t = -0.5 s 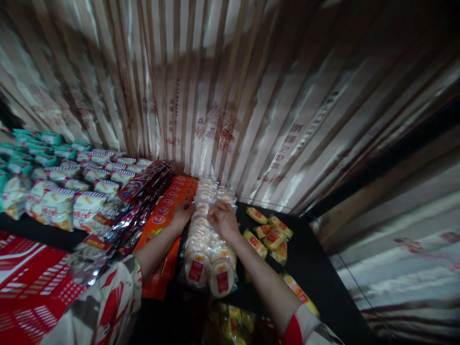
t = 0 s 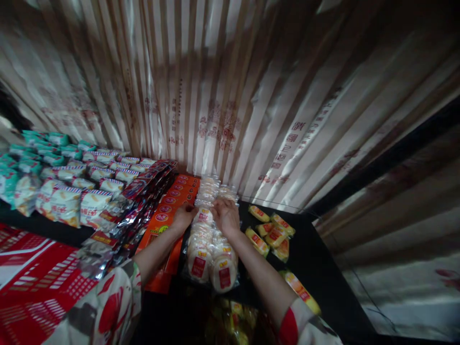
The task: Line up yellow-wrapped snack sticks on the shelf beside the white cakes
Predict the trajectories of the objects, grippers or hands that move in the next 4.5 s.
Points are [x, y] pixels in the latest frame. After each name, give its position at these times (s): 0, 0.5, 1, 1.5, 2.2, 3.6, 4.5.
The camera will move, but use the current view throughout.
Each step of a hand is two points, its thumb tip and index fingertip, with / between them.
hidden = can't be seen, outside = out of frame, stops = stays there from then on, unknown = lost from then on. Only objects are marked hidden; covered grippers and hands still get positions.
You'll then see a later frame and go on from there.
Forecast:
left hand: [197, 209]/[195, 211] [197, 209]/[195, 211] [195, 215]/[195, 215] [195, 215]/[194, 215] [194, 223]/[194, 224] [190, 228]/[190, 231] [190, 248]/[188, 245]
right hand: [213, 208]/[213, 208] [210, 218]/[210, 221] [211, 215]/[211, 213] [209, 224]/[209, 226] [208, 227]/[210, 228] [207, 240]/[209, 241] [206, 243]/[205, 246]

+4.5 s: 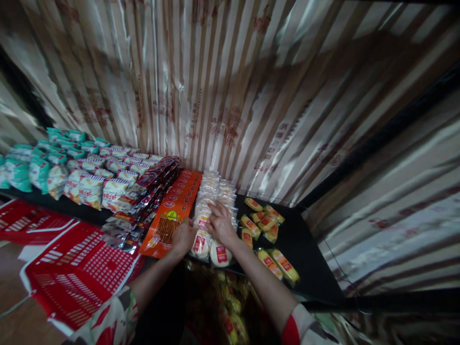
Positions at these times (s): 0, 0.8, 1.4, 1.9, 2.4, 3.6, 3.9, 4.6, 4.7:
left hand: [196, 229]/[194, 226] [193, 223]/[191, 221] [224, 181]/[226, 183] [223, 179]/[223, 181] [223, 176]/[223, 177] [225, 182]/[224, 183] stops
right hand: [209, 223]/[208, 226] [246, 220]/[242, 220] [242, 187]/[238, 185] [233, 185]/[231, 184] [235, 182]/[235, 182] [235, 184]/[236, 187] [232, 188]/[232, 191] [233, 186]/[232, 188] [234, 186]/[234, 186]

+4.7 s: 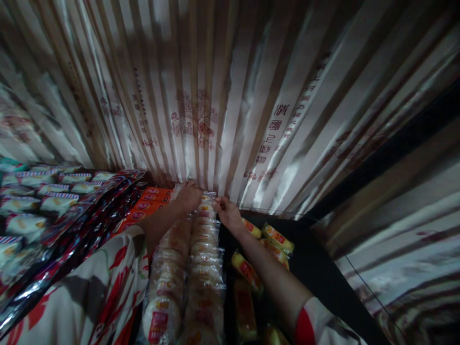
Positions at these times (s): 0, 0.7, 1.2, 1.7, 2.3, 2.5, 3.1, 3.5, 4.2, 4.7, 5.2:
row of clear-wrapped white cakes: [206, 261] [206, 265] [204, 268] [204, 266] [203, 272] [203, 272] [203, 275] [202, 277] [201, 278] [201, 279] [198, 282]
left hand: [200, 199]/[198, 201] [202, 204]/[198, 205] [201, 206]/[198, 207] [200, 213]/[196, 214] [199, 213]/[198, 212] [202, 218]/[198, 219] [197, 222]/[195, 223] [202, 230]/[198, 230] [199, 233]/[198, 232] [197, 243]/[197, 239] [195, 245]/[195, 242]
right hand: [215, 203]/[214, 202] [213, 207]/[213, 210] [213, 219]/[217, 224] [215, 216]/[214, 218] [214, 228]/[216, 230] [215, 225]/[215, 228] [214, 240]/[217, 241] [216, 231]/[216, 236] [217, 246]/[216, 248] [218, 245]/[222, 248] [213, 263]/[215, 265]

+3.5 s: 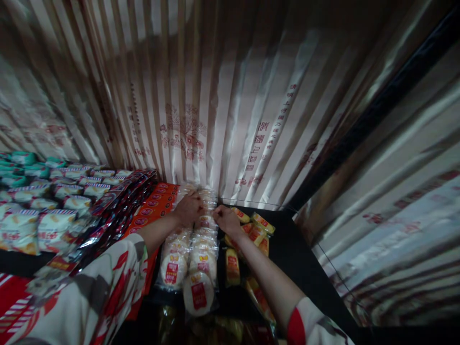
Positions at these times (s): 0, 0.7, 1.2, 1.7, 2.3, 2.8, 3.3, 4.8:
left hand: [205, 211]/[201, 212] [202, 213]/[202, 213] [201, 220]/[201, 218] [200, 220]/[199, 219] [199, 224]/[198, 222] [198, 224]/[197, 223] [196, 231]/[198, 227] [197, 248]/[198, 245]
right hand: [214, 213]/[214, 217] [215, 223]/[214, 225] [216, 221]/[218, 224] [212, 233]/[213, 234] [215, 226]/[217, 227] [215, 236]/[215, 240] [215, 237]/[219, 243] [198, 288]/[205, 275]

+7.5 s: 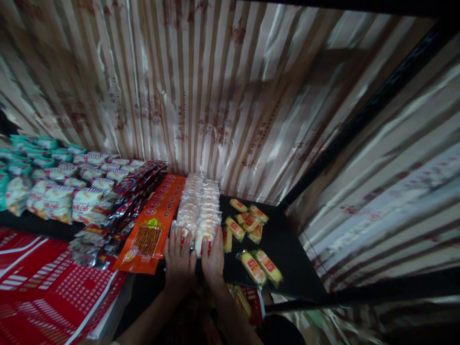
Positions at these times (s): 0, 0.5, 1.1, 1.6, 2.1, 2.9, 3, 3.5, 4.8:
left hand: [191, 250]/[190, 232] [193, 236]/[190, 219] [192, 235]/[183, 221] [183, 243]/[177, 227] [196, 256]/[194, 239] unknown
right hand: [208, 240]/[218, 228] [207, 238]/[218, 227] [207, 241]/[218, 227] [208, 241]/[217, 227] [222, 252]/[218, 240] [211, 263]/[215, 248] [209, 262]/[215, 247] [206, 257]/[214, 245] [209, 184]/[209, 184]

